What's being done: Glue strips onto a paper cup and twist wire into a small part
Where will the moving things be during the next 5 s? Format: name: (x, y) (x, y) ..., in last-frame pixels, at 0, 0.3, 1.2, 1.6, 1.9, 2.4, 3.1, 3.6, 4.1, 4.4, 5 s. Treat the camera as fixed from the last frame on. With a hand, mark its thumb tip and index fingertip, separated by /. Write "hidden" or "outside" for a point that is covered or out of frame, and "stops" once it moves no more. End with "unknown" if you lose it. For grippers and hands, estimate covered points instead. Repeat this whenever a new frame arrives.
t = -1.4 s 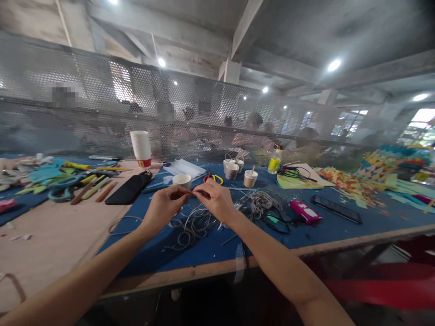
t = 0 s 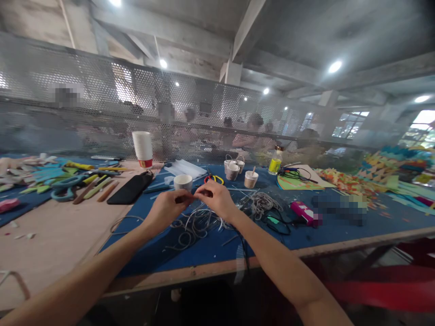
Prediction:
thin grey wire strand: (194, 197) (196, 196) (196, 196) (191, 194) (192, 193) (194, 190) (196, 190) (202, 188) (207, 185) stops
left hand: (194, 202)/(194, 202) (195, 198)/(195, 199) (195, 198)/(195, 201) (192, 192)/(190, 196) (191, 192)/(191, 192) (194, 193)/(192, 194) (193, 193)/(194, 193) (193, 197)/(196, 186) (183, 189)/(199, 183) (176, 184)/(203, 181) (192, 190)/(198, 179)
right hand: (195, 196)/(196, 195) (197, 193)/(197, 193) (196, 194)/(197, 195) (195, 195)/(194, 197) (195, 194)/(194, 196) (199, 187)/(201, 193) (200, 186)/(200, 192) (206, 180)/(205, 187) (210, 176)/(207, 185) stops

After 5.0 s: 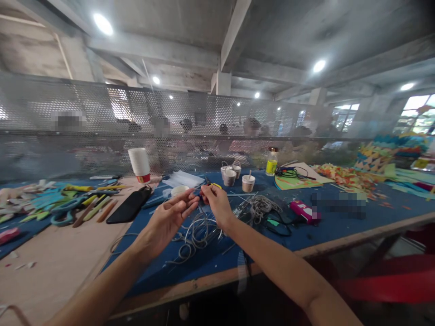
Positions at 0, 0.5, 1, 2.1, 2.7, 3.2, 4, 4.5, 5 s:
thin grey wire strand: (200, 195) (196, 197) (193, 199) (190, 202) stops
left hand: (187, 202)/(193, 190) (192, 199)/(193, 196) (190, 202)/(192, 199) (189, 202)/(188, 202) stops
right hand: (203, 186)/(202, 194) (200, 191)/(198, 198) (197, 195)/(198, 199) (193, 201)/(194, 203) stops

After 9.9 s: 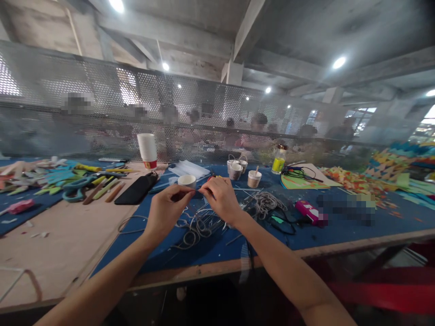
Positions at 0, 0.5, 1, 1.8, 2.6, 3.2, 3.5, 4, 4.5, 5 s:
thin grey wire strand: (197, 191) (196, 195) (192, 198) (214, 196) (203, 193) (201, 196) (201, 196) (202, 195) (201, 182) (199, 192)
left hand: (196, 194)/(196, 192) (195, 195)/(194, 194) (198, 202)/(194, 206) (196, 219)/(203, 210) (206, 197)/(204, 199) (202, 193)/(199, 195) (200, 192)/(198, 192) (192, 182)/(189, 184) (185, 177)/(179, 178) (200, 190)/(198, 191)
right hand: (201, 190)/(203, 192) (199, 194)/(201, 197) (201, 190)/(199, 195) (224, 171)/(224, 175) (204, 191)/(206, 195) (204, 193)/(204, 194) (203, 193)/(204, 194) (206, 189)/(206, 191) (216, 179)/(219, 185) (199, 194)/(200, 191)

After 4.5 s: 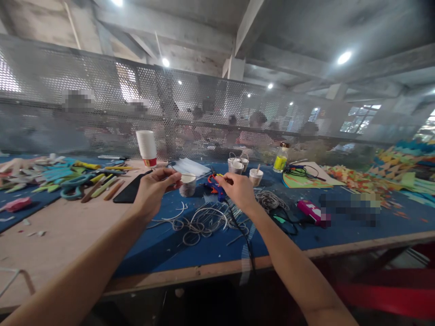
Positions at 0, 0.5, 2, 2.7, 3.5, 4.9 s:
thin grey wire strand: (200, 180) (199, 191) (202, 194) (200, 190) (205, 197) (205, 186)
left hand: (184, 175)/(178, 177) (200, 189)/(197, 190) (202, 193)/(200, 199) (193, 190)/(197, 188) (205, 203)/(206, 206) (191, 186)/(193, 186)
right hand: (216, 178)/(220, 184) (199, 193)/(200, 190) (206, 191)/(204, 191) (206, 194)/(206, 193) (206, 193)/(207, 194) (220, 185)/(219, 185)

